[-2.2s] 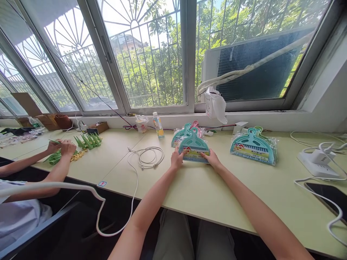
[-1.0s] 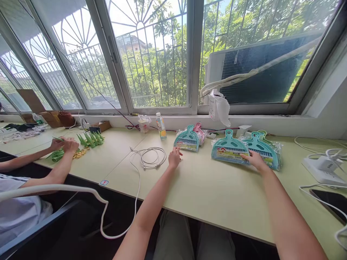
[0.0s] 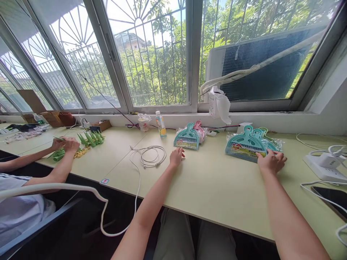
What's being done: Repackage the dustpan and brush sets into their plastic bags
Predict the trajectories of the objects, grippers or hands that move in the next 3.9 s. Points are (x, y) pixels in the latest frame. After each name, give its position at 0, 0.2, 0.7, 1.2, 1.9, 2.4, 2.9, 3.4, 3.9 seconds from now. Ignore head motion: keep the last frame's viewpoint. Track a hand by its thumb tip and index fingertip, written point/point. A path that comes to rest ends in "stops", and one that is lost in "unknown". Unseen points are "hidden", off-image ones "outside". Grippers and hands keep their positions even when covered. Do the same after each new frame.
bagged teal dustpan and brush set: (246, 146) (247, 146) (255, 147) (258, 147) (257, 147) (256, 148) (258, 150) stops
left hand: (182, 148)/(185, 153) (182, 148)/(185, 153) (182, 148)/(185, 154) (182, 148)/(185, 154) (183, 149)/(186, 154) (183, 149)/(186, 155) (183, 149)/(185, 154) (184, 154)/(182, 149) (182, 150)/(181, 142)
right hand: (258, 152)/(266, 150) (260, 153)/(267, 151) (270, 155)/(275, 154) (273, 155)/(281, 156) (270, 157)/(282, 154) (272, 155)/(283, 150) (230, 150)/(225, 143) (198, 161)/(198, 154) (198, 161)/(198, 156)

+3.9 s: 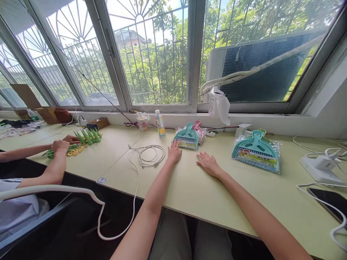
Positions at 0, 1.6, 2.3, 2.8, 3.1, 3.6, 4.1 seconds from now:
teal dustpan: (187, 136) (190, 141) (193, 140) (195, 142) (196, 147) (195, 148) (199, 148)
teal hand brush: (187, 139) (191, 144) (194, 142) (196, 144) (197, 148) (197, 150) (201, 149)
colorful paper label sleeve: (187, 144) (192, 150) (195, 149) (200, 151) (202, 153) (202, 152) (205, 152)
clear plastic bag: (187, 138) (191, 143) (193, 142) (196, 144) (196, 149) (192, 149) hidden
left hand: (181, 151)/(180, 142) (179, 148)/(183, 147) (184, 149)/(185, 143) (187, 154)/(190, 144) (187, 147)/(192, 148) (179, 141)/(185, 142) unknown
right hand: (197, 162)/(196, 156) (207, 157)/(202, 151) (200, 157)/(197, 156) (204, 151)/(205, 151) (204, 151)/(205, 151) (203, 151)/(207, 150) (208, 150)/(212, 150)

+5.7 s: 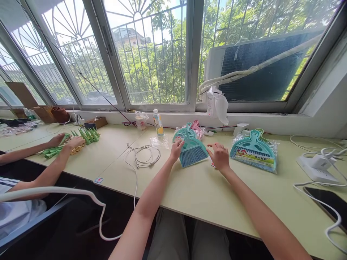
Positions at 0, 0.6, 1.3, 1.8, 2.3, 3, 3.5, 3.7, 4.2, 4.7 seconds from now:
teal dustpan: (190, 146) (196, 150) (189, 145) (182, 161) stops
teal hand brush: (192, 150) (198, 152) (201, 156) (213, 170) (211, 168) (210, 167) (208, 168) (209, 168) (209, 168) (212, 170)
right hand: (210, 150)/(211, 145) (201, 147)/(203, 149) (201, 147)/(202, 149) (206, 158)/(211, 162) (210, 152)/(213, 157) (214, 153)/(215, 158) (204, 156)/(210, 159) (204, 158)/(209, 157) (203, 158)/(210, 157) (206, 160)/(209, 162)

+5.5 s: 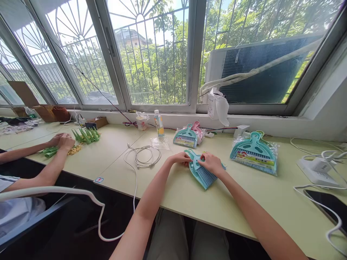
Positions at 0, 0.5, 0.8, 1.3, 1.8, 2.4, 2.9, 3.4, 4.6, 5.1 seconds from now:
teal dustpan: (202, 169) (201, 168) (201, 169) (201, 168) (201, 169) (203, 166) (184, 137) (182, 138) (182, 140) (185, 143)
teal hand brush: (203, 173) (202, 172) (202, 172) (202, 172) (202, 173) (203, 170) (187, 136) (184, 138) (184, 141) (189, 143)
colorful paper label sleeve: (209, 155) (209, 155) (209, 155) (209, 155) (209, 155) (209, 154) (208, 154) (204, 162) (207, 171) (204, 152)
left hand: (195, 162)/(188, 165) (190, 151)/(186, 151) (190, 152)/(186, 150) (191, 154)/(189, 151) (191, 154)/(188, 151) (197, 159)/(197, 153) (178, 142)/(177, 139) (177, 144)/(174, 143) (179, 145)/(174, 144) (185, 148)/(181, 144)
right hand: (199, 160)/(202, 161) (197, 160)/(199, 161) (195, 161)/(198, 162) (195, 160)/(197, 161) (195, 161)/(197, 162) (203, 152)/(202, 153) (208, 155)/(206, 152) (203, 162)/(200, 156) (203, 170)/(199, 162) (201, 154)/(203, 154)

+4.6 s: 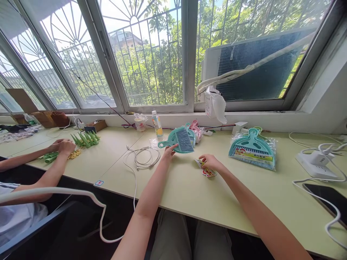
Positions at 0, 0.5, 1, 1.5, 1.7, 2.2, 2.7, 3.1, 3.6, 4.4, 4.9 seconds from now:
teal dustpan: (180, 140) (184, 143) (193, 148) (194, 149) (192, 149) (191, 149) (190, 148) (190, 147) (190, 148) (193, 148) (193, 148)
teal hand brush: (183, 140) (187, 143) (194, 148) (195, 149) (194, 149) (193, 149) (192, 148) (191, 147) (192, 148) (195, 148) (195, 148)
colorful paper label sleeve: (206, 169) (202, 151) (201, 151) (201, 152) (200, 152) (198, 151) (198, 149) (197, 149) (198, 149) (201, 150) (201, 150)
left hand: (178, 144)/(173, 144) (184, 148)/(180, 144) (193, 152)/(190, 144) (193, 152)/(191, 145) (192, 152)/(189, 145) stops
right hand: (202, 168)/(198, 161) (200, 152)/(202, 152) (199, 153)/(205, 150) (200, 151)/(202, 153) (202, 152)/(201, 152) (204, 154)/(198, 150) (201, 152)/(197, 149) (199, 154)/(195, 149) (201, 152)/(196, 148) (201, 150)/(201, 145) (200, 152)/(202, 146)

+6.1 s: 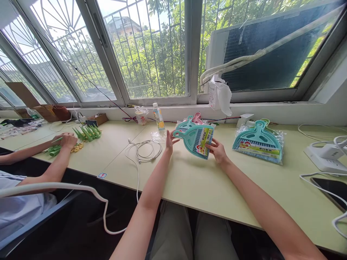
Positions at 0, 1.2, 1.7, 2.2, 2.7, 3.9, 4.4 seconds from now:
teal dustpan: (196, 139) (195, 143) (199, 140) (200, 138) (197, 139) (200, 135) (204, 136)
teal hand brush: (198, 139) (197, 143) (201, 139) (202, 137) (198, 138) (201, 135) (205, 136)
clear plastic bag: (159, 136) hidden (177, 128) (178, 129) (184, 131) (198, 135) (200, 134)

